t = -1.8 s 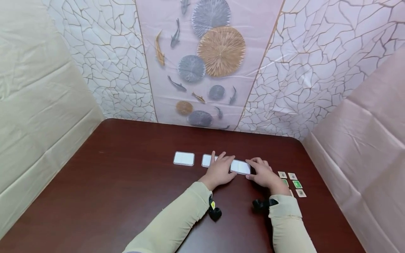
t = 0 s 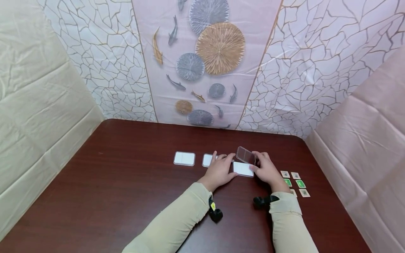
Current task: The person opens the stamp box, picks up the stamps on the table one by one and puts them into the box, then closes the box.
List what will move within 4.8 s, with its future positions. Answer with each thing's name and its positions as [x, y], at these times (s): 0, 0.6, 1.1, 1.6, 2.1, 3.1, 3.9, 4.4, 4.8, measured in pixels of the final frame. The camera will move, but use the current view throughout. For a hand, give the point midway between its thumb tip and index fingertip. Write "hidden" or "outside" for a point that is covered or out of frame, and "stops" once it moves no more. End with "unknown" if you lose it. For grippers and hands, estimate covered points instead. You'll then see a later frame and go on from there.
left hand: [240, 163] [239, 164] [239, 164] [239, 164] [239, 164] [216, 157] [218, 162] [213, 164] [213, 164]
right hand: [254, 157] [253, 151] [252, 150] [252, 150] [252, 149] [237, 152] [221, 164] stops

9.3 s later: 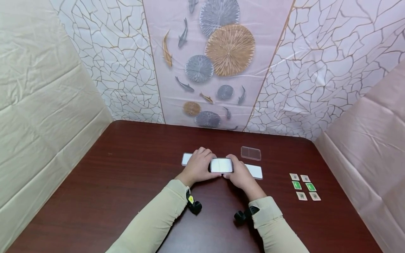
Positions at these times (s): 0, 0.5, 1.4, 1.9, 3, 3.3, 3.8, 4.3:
clear plastic lid: [221, 165] [221, 165] [222, 166] [221, 166] [221, 166] [223, 165] [227, 151] [222, 149]
right hand: [229, 165] [229, 165] [229, 165] [229, 166] [230, 167] [229, 165] [234, 151] [229, 148]

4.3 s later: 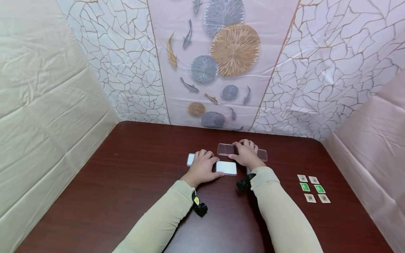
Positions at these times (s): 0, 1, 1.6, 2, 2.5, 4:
clear plastic lid: [191, 159] hidden [200, 162] [201, 163] [201, 160] [201, 146]
white stamp box base: [191, 160] hidden [201, 164] [202, 166] [201, 166] [198, 165]
left hand: [225, 166] [219, 162] [208, 162] [209, 165] [208, 161] [210, 142]
right hand: [235, 149] [228, 151] [218, 160] [216, 162] [214, 162] [231, 158]

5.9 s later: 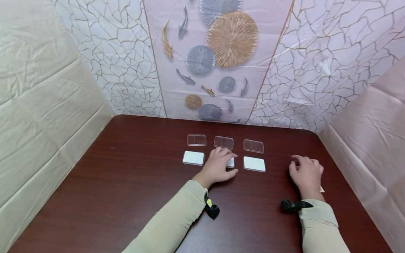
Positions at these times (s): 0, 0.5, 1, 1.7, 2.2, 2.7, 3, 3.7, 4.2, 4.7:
beige postage stamp: [297, 168] [296, 167] [297, 167] [297, 167] [283, 162] [261, 161] [253, 161] [250, 162] stops
left hand: [240, 162] [252, 163] stops
right hand: [295, 158] [301, 164] [301, 164] [301, 163] [289, 157] [267, 157] [258, 157] [252, 158] [253, 155] [300, 158]

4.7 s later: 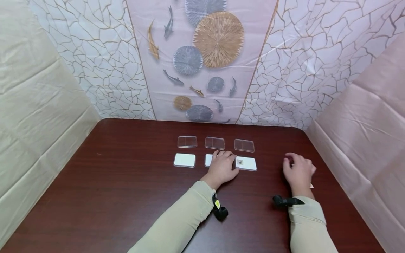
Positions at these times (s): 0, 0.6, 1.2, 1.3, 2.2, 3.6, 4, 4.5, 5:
beige postage stamp: [296, 167] [296, 167] [294, 165] [293, 165] [295, 165] [254, 162] [251, 163] stops
right hand: [289, 156] [299, 162] [298, 163] [298, 163] [302, 160] [259, 158] [256, 158] [255, 159] [261, 156]

